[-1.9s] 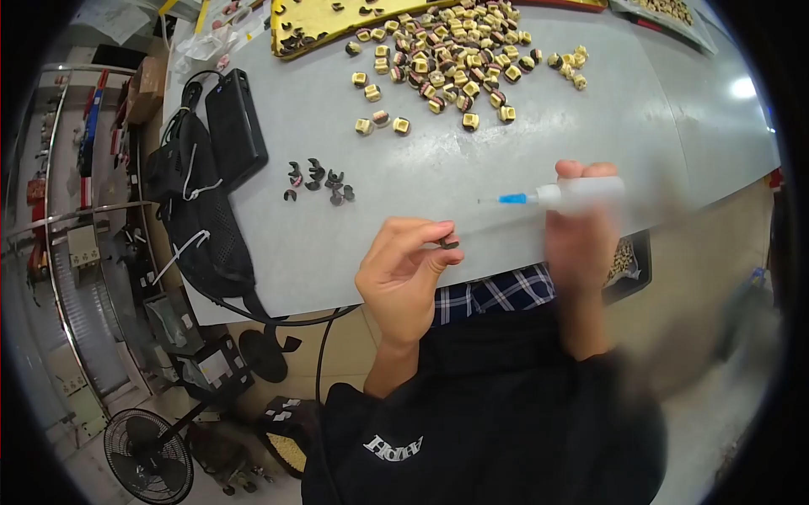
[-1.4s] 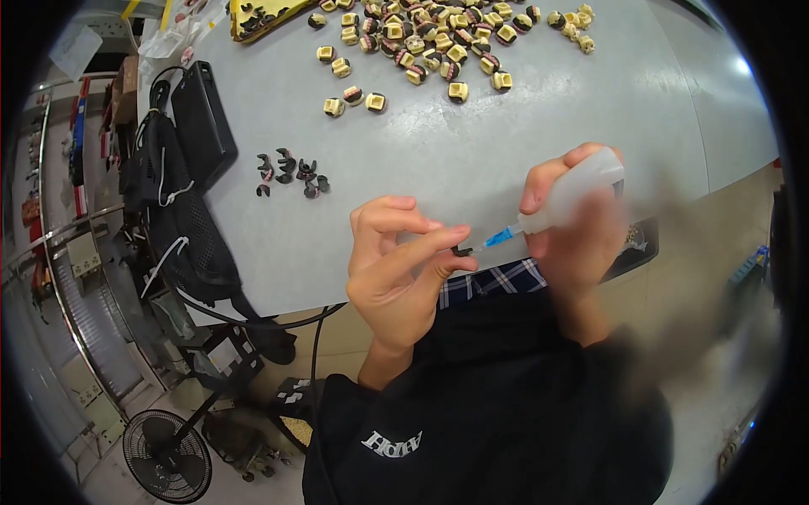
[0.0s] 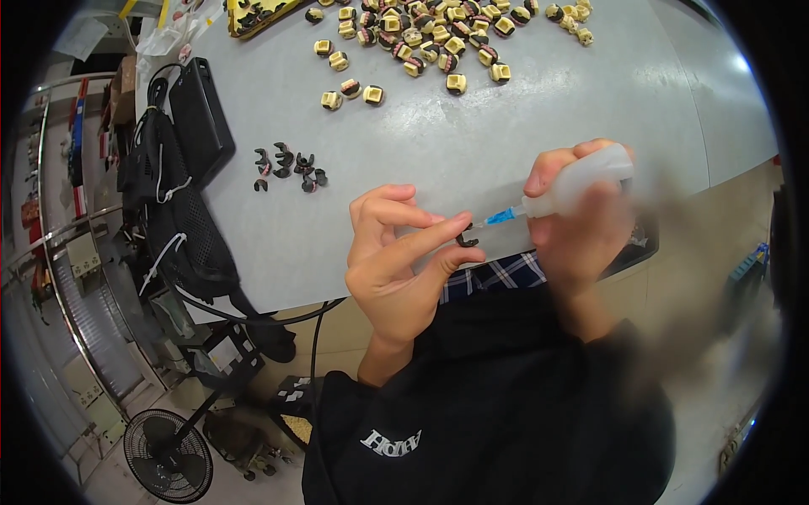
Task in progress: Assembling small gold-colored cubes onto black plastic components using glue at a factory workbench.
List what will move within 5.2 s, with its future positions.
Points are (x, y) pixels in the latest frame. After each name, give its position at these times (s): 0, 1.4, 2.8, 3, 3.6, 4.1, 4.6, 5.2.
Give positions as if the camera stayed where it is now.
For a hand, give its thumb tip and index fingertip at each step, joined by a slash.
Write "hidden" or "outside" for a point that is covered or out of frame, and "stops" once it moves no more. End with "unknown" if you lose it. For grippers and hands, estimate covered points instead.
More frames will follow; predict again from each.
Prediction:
glue bottle with blue needle tip: (582, 181) (571, 126) stops
black C-shaped plastic piece: (464, 237) (450, 218) (461, 267) (460, 273) (471, 272) (461, 237) hidden hidden
small gold cube: hidden (580, 27) (496, 242) (477, 255) (483, 268) (470, 233) (460, 82) (460, 82)
left hand: (479, 253)/(466, 217) (465, 231)/(448, 207) (481, 278)/(463, 253) (476, 283)/(457, 261) (486, 285)/(471, 260) (464, 255)/(446, 229) (336, 189)/(322, 169) (413, 235)/(400, 231)
right hand: (613, 184)/(580, 148) (586, 48)/(590, 33) (504, 253)/(492, 223) (486, 266)/(464, 248) (485, 277)/(458, 267) (477, 248)/(455, 216) (500, 198)/(506, 157) (558, 141)/(568, 96)

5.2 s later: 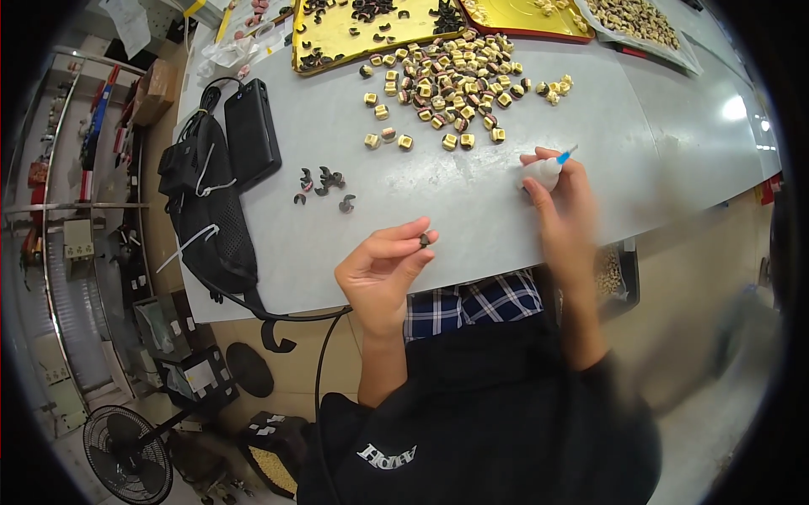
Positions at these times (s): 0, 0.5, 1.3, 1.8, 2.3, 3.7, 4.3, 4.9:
glue bottle with blue needle tip: (541, 174) (549, 180) (570, 167) (575, 178) (565, 193) (565, 197) (561, 198) (561, 183)
black C-shaped plastic piece: (423, 240) (405, 221) (422, 213) (441, 234) (462, 246) (465, 250) (463, 252) (438, 245)
left hand: (422, 247)/(413, 241) (395, 227)/(401, 214) (429, 220)/(421, 197) (458, 241)/(442, 222) (480, 258)/(466, 231) (489, 271)/(463, 241) (488, 274)/(459, 243) (462, 260)/(439, 235)
right hand: (533, 184)/(541, 151) (541, 183)/(545, 147) (566, 174)/(575, 151) (608, 172)/(573, 150) (594, 184)/(552, 173) (582, 192)/(551, 182) (578, 193)/(548, 183) (536, 194)/(567, 168)

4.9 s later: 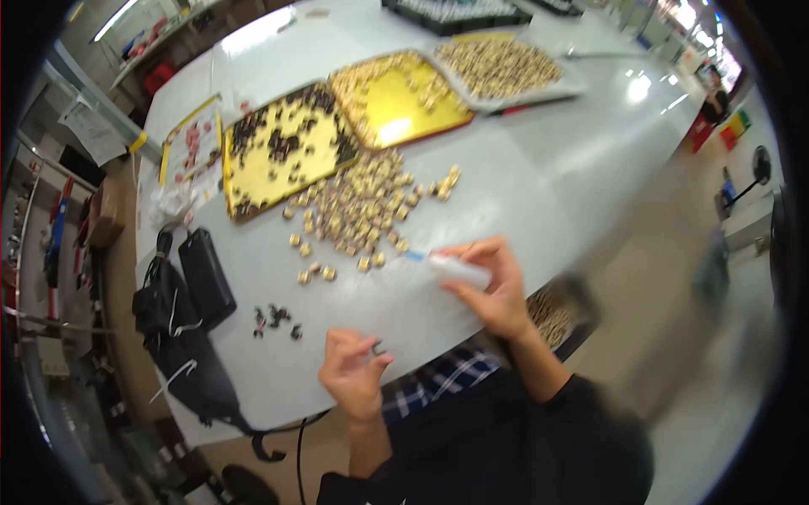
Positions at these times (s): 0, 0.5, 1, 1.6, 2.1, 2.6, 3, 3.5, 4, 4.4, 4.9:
glue bottle with blue needle tip: (463, 270) (427, 286) stops
black C-shaped plastic piece: (377, 348) (378, 339) (386, 344) (393, 352) (392, 360) (397, 367) (406, 364) (410, 370) (424, 354) (429, 351) (423, 366)
small gold cube: hidden hidden (454, 180) (518, 260) (427, 365) (415, 360) (420, 360) (419, 368) (431, 357) (435, 353) (429, 365)
left hand: (399, 355)/(375, 340) (397, 346)/(375, 331) (404, 348)/(385, 335) (410, 355)/(389, 343) (414, 368)/(390, 349) (419, 380)/(394, 359) (425, 376)/(401, 353) (425, 384)/(405, 358) (431, 370)/(413, 346) (385, 380)/(382, 361) (433, 380)/(419, 354)
right hand: (447, 284)/(466, 255) (446, 294)/(447, 258) (464, 179)/(455, 170) (515, 266)/(510, 252) (433, 371)/(428, 359) (424, 365)/(421, 350) (426, 364)/(424, 347) (425, 367)/(417, 344) (435, 360)/(416, 334) (436, 356)/(415, 343) (431, 373)/(422, 323)

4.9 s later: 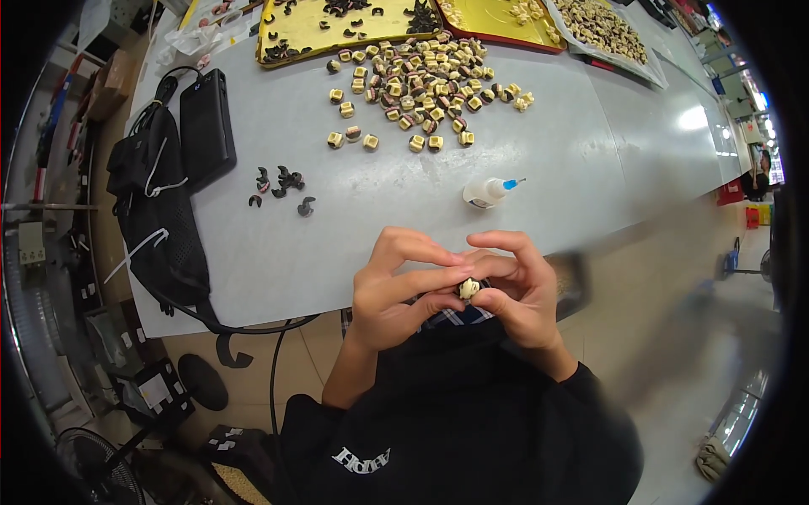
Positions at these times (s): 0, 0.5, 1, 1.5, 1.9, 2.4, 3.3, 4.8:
glue bottle with blue needle tip: (483, 193) (483, 193) (483, 193) (483, 193) (483, 193) (491, 191) (537, 194) (521, 204)
small gold cube: (469, 289) (467, 288) (539, 222) hidden hidden hidden hidden hidden
black C-shaped plastic piece: (306, 206) (306, 206) (306, 206) (307, 205) (308, 204) (364, 216) (426, 238) (440, 244)
left hand: (467, 309)/(461, 272) (466, 305)/(459, 272) (402, 259)/(393, 242) (314, 215)/(305, 200) (310, 210)/(300, 197) (357, 220)/(351, 210) (426, 243)/(381, 195) (441, 253)/(396, 197)
right hand: (474, 300)/(473, 235) (471, 297)/(464, 241) (531, 234)/(540, 210) (523, 191)/(537, 154) (487, 208)/(498, 170) (492, 205)/(498, 177) (524, 193)/(519, 178) (511, 199)/(511, 191)

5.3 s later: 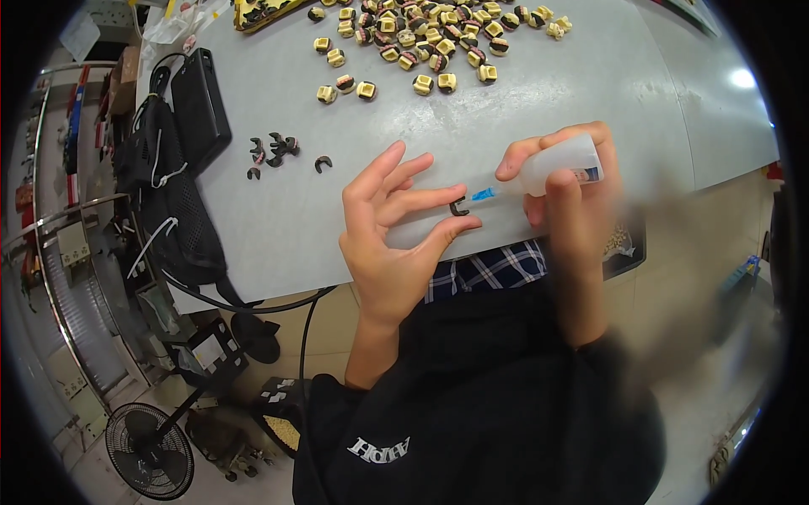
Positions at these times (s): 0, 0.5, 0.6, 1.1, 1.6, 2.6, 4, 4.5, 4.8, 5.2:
glue bottle with blue needle tip: (559, 165) (560, 165) (568, 161) (599, 137) (550, 136) stops
black C-shaped plastic piece: (458, 207) (453, 206) (451, 205) (439, 205) (435, 205) (451, 257) (462, 260) (460, 251) (465, 259) (468, 198)
small gold cube: hidden hidden hidden hidden hidden (541, 264) (472, 260) (469, 251) (472, 256) (462, 204)
left hand: (473, 218)/(398, 148) (466, 216)/(390, 149) (464, 216)/(387, 147) (458, 218)/(380, 149) (455, 215)/(384, 154) (470, 266)/(410, 196) (471, 277)/(457, 239) (468, 262)/(458, 235) (466, 256)/(463, 242) (402, 215)/(409, 193)
right hand: (554, 166)/(553, 144) (552, 161)/(556, 142) (567, 159)/(563, 139) (576, 145)/(613, 122) (593, 87)/(606, 67) (543, 269)/(542, 240) (481, 263)/(488, 201) (480, 256)/(481, 202) (476, 262)/(479, 198) (461, 218)/(474, 177)

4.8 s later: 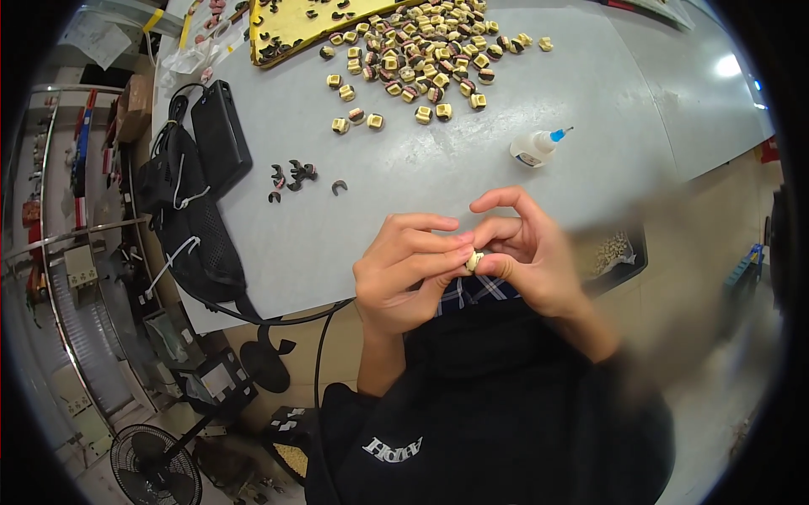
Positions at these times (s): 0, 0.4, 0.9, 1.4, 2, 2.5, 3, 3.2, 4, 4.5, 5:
glue bottle with blue needle tip: (533, 149) (533, 149) (533, 149) (533, 149) (547, 167) (561, 177) (554, 190) (554, 190) (558, 187) (570, 161) (549, 138)
black C-shaped plastic piece: (468, 263) (467, 209) hidden hidden hidden hidden hidden hidden hidden hidden hidden
small gold cube: (474, 260) (462, 215) (429, 133) stops
black C-shaped plastic piece: (339, 187) (339, 187) (345, 195) (369, 207) (420, 225) (449, 242) (460, 251) (461, 252) (460, 248) (444, 240) (443, 238)
left hand: (469, 261)/(466, 247) (410, 229)/(416, 207) (341, 207)/(334, 194) (371, 217)/(362, 212) (427, 232)/(421, 209) (471, 262)/(447, 233) (482, 279)/(453, 243) (482, 283)/(453, 246) (484, 284)/(450, 244) (464, 270)/(432, 233) (460, 258)/(434, 230)
right hand: (478, 263)/(477, 209) (462, 227)/(471, 191) (467, 212)/(462, 181) (564, 166)/(607, 127) (552, 177)/(552, 125) (599, 164)/(548, 146) (581, 184)/(540, 162) (578, 184)/(540, 162) (586, 185)/(548, 160) (592, 166)/(571, 136) (549, 154)/(565, 123)

